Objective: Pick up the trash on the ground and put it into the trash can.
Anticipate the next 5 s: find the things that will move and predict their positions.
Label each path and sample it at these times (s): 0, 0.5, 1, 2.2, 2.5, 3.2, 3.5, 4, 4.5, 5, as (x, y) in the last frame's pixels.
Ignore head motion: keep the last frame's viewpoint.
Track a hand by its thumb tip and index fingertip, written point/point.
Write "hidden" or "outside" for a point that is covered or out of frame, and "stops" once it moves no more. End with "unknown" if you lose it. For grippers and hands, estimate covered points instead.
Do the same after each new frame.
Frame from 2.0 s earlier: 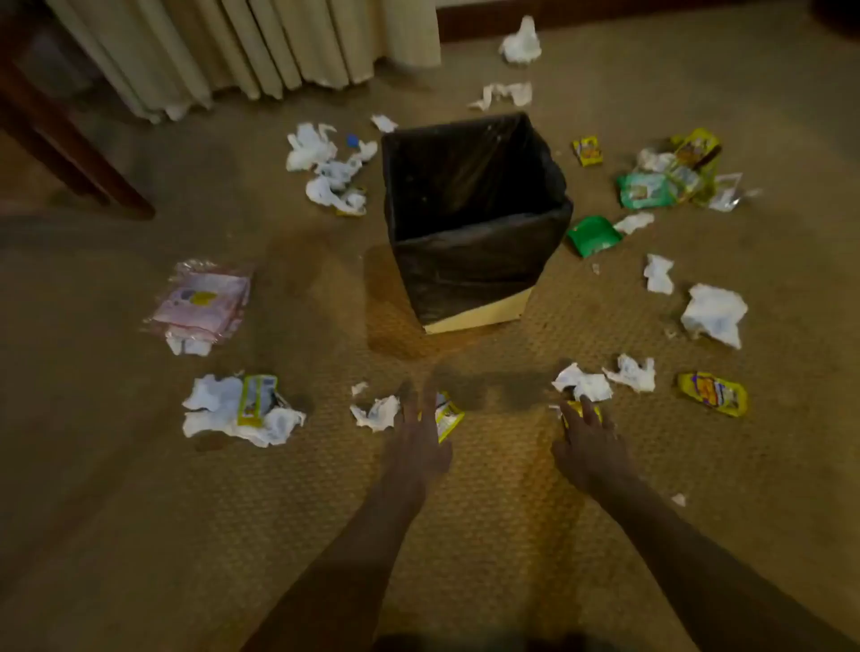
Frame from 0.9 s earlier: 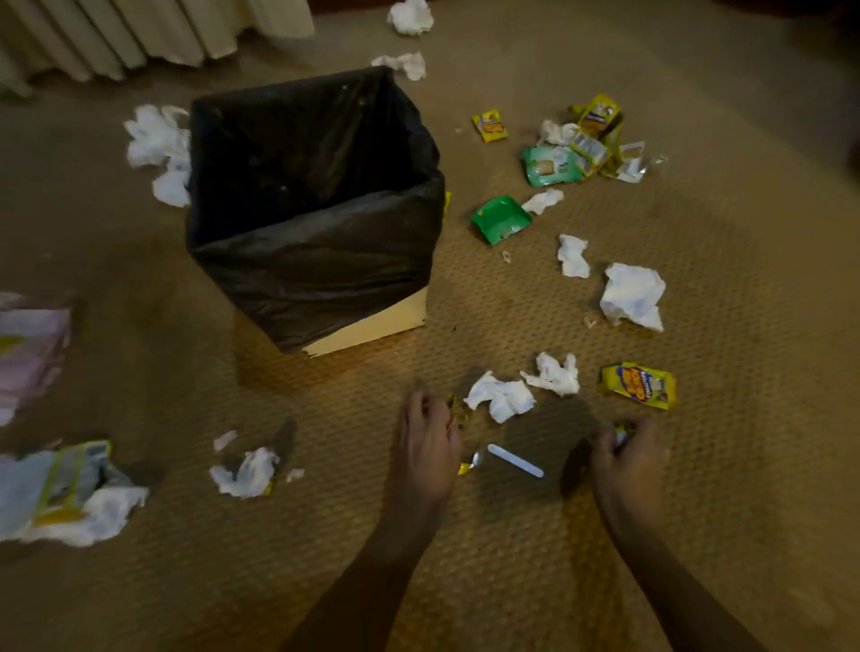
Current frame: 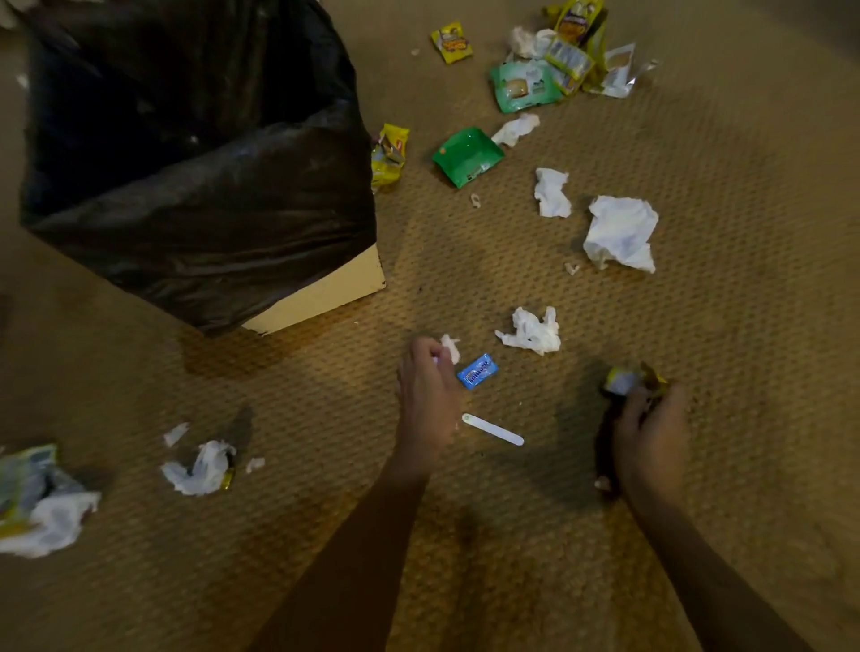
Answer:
small yellow and silver wrapper: hidden hidden (386, 459) (153, 150) (153, 150) hidden hidden hidden hidden hidden
small yellow wrapper: (618, 383) (601, 454) (584, 463) hidden hidden hidden hidden hidden hidden hidden
yellow snack wrapper with blue logo: (645, 378) (635, 443) (613, 440) (201, 17) (201, 17) hidden hidden hidden hidden hidden
crumpled white tissue: (447, 350) (438, 396) (375, 440) (198, 150) hidden hidden hidden hidden hidden hidden
flat white stick: (493, 430) (493, 430) (493, 430) (493, 430) (493, 430) (493, 430) (496, 431) (529, 415) (543, 382) (558, 349)
small blue candy wrapper: (477, 371) (477, 371) (477, 371) (477, 371) (477, 371) (477, 371) (477, 371) (477, 371) (477, 370) (539, 368)
left hand: (446, 350)/(449, 354) (460, 395)/(446, 371) (371, 459)/(374, 451) outside/(81, 93) outside/(77, 101) (402, 471)/(396, 431) (407, 491)/(403, 444) stops
right hand: (637, 380)/(636, 391) (600, 473)/(608, 443) (590, 486)/(586, 447) outside outside (498, 447)/(515, 420) (502, 436)/(511, 432) (541, 413)/(533, 406) (462, 372)/(486, 346) (543, 367)/(526, 352)

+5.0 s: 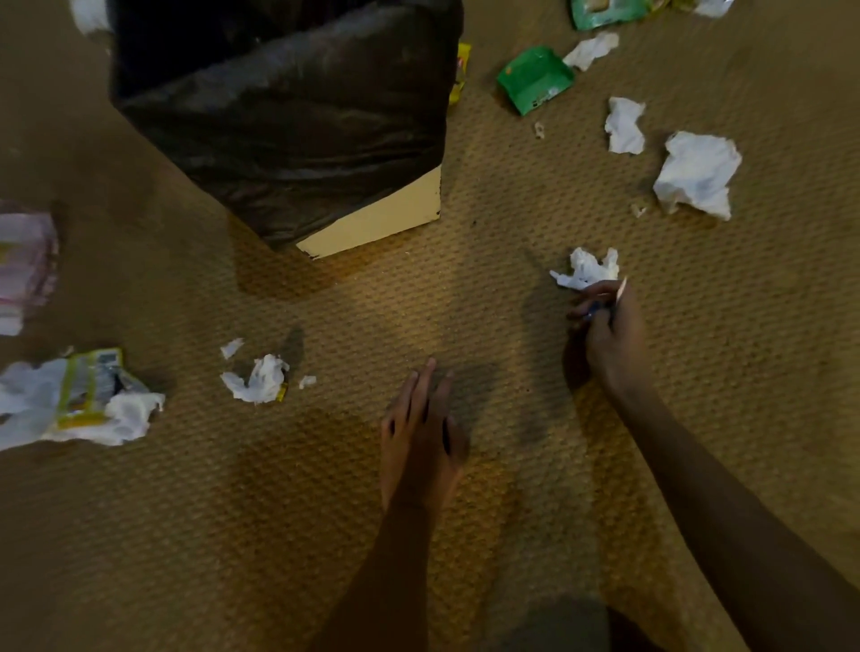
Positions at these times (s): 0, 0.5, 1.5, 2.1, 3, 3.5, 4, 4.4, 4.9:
flat white stick: (621, 290) (589, 335) (527, 422) (523, 421) (521, 425) (522, 424) (523, 424) (531, 431) (552, 400)
small crumpled white tissue: (589, 269) (589, 274) (536, 408) (533, 405) (531, 407) (532, 407) (532, 408) (536, 408) hidden
crumpled tissue with yellow scrap: (258, 380) (258, 380) (258, 380) (302, 380) (385, 314) (425, 348) (407, 378) (455, 319) (504, 264)
left hand: (449, 419)/(447, 377) (452, 419)/(448, 376) (436, 403)/(429, 376) (322, 382)/(309, 372) (388, 315)/(394, 299) (449, 341)/(436, 330) (416, 372)/(404, 367) (457, 323)/(443, 289) (506, 269)/(502, 250)
right hand: (599, 310)/(584, 293) (573, 280)/(605, 273) (534, 413)/(540, 419) (530, 413)/(543, 413) (529, 416)/(539, 414) (534, 410)/(541, 417) (533, 415)/(540, 413) (537, 413)/(543, 415) (553, 402)/(551, 390)

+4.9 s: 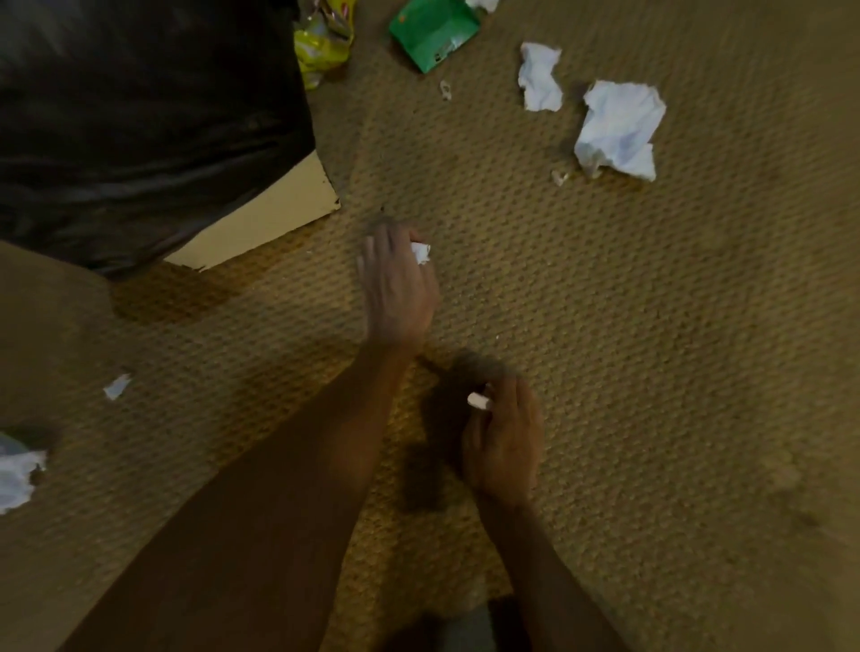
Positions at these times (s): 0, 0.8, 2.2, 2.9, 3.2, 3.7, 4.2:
flat white stick: (480, 402) (587, 174) (582, 193) (552, 83) (559, 90) (527, 85) outside
crumpled tissue with yellow scrap: (421, 253) (418, 254) (421, 251) (422, 258) (424, 259) (417, 249) outside
wide white tissue: (621, 128) (586, 136) (553, 179) (573, 84) (550, 89) (512, 97) outside
narrow white tissue: (540, 77) (540, 77) (540, 77) (539, 70) (542, 80) (486, 106) outside
left hand: (423, 259)/(416, 238) (419, 253)/(403, 248) (429, 264)/(411, 251) (433, 271)/(418, 258) (431, 271)/(418, 261) (426, 268)/(420, 249) outside
right hand: (482, 403)/(481, 388) (572, 182)/(602, 173) (576, 211)/(579, 171) (527, 82)/(565, 76) (546, 103)/(563, 96) (502, 96)/(499, 88) outside

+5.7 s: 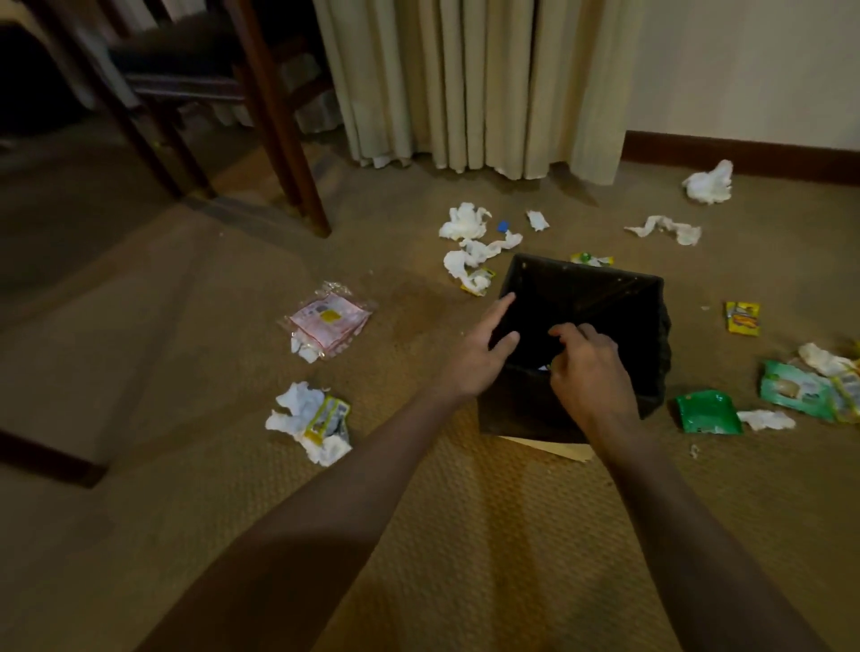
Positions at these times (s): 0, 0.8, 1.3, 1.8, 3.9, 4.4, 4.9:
large crumpled white tissue: (301, 419) (296, 419) (283, 420) (288, 434) hidden (288, 443) (288, 442)
yellow wrapper with barcode: (327, 418) (327, 418) (327, 418) (324, 416) hidden (362, 356) (342, 344)
clear and pink plastic bag: (328, 320) (328, 320) (328, 320) (328, 320) hidden (350, 343) (352, 346)
small white paper scrap: hidden (403, 450) (355, 414) hidden hidden hidden hidden
left hand: (511, 329)/(508, 291) (324, 434)/(303, 415) (276, 427)/(255, 413) (283, 454)/(272, 442) unknown
right hand: (558, 353)/(554, 324) (393, 454)/(396, 454) (356, 414)/(349, 410) (340, 418)/(343, 411) unknown

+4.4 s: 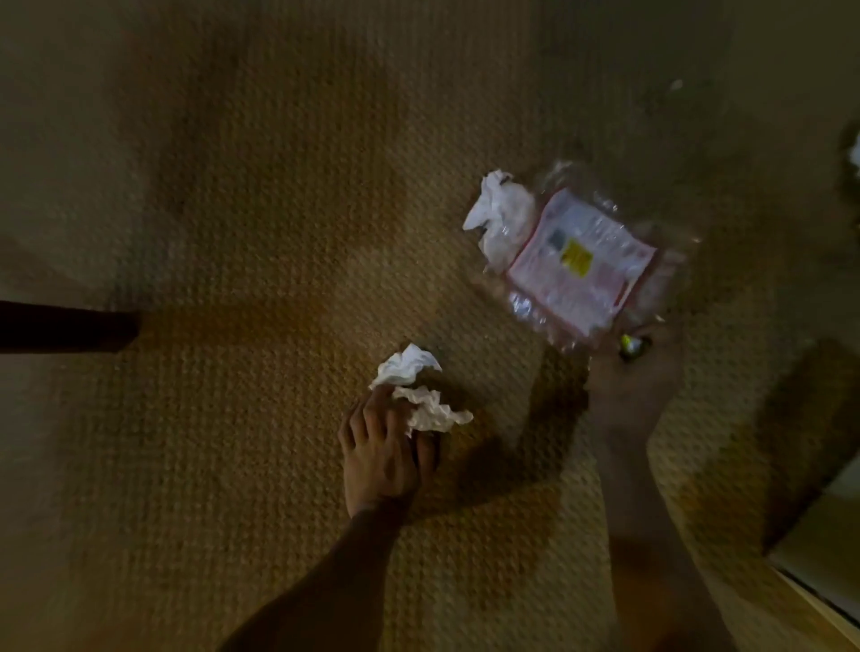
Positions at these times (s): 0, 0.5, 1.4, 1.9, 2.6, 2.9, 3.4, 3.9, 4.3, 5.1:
large crumpled white tissue: (417, 389) (416, 386) (415, 389) (416, 384) (428, 359) (655, 410) hidden outside outside outside
yellow wrapper with barcode: (629, 345) (596, 296) (566, 303) (645, 352) (774, 518) outside hidden outside outside hidden
clear and pink plastic bag: (580, 262) (588, 279) (590, 285) (613, 320) (684, 491) outside hidden outside outside outside
left hand: (427, 425)/(396, 395) (428, 426)/(396, 399) (428, 426)/(397, 399) (429, 425)/(397, 396) (435, 436)/(422, 401) (616, 448)/(639, 454) unknown
right hand: (610, 321)/(620, 333) (588, 299)/(602, 298) (524, 309)/(592, 269) (619, 335)/(666, 294) (750, 467)/(706, 469) outside unknown

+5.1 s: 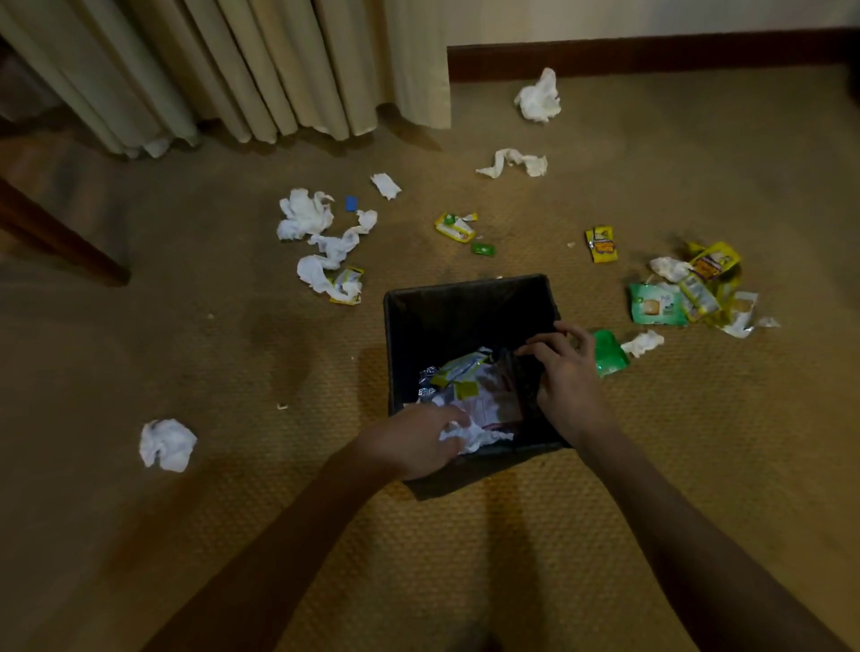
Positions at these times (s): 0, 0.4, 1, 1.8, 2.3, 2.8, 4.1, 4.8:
large crumpled white tissue: (470, 434) (480, 388) (460, 398) stops
folded white tissue: (167, 444) (167, 444) (167, 444) (167, 444) (167, 444) (167, 444) (216, 438) (205, 437)
tiny pale wrapper sliver: (282, 406) (282, 406) (282, 406) (282, 406) (277, 404) (283, 403) (285, 404) (268, 393)
left hand: (468, 436)/(473, 415) (465, 375)/(470, 369) (403, 353)/(417, 339) (218, 509)/(196, 489) (219, 517)/(202, 495) (215, 501)/(199, 491) (211, 438)/(214, 432) (208, 437)/(204, 426)
right hand: (549, 377)/(525, 355) (541, 380)/(523, 359) (509, 367)/(499, 347) (266, 439)/(264, 416) (282, 404)/(294, 400) (290, 406)/(299, 404) (294, 407)/(298, 406) (275, 387)/(271, 390)

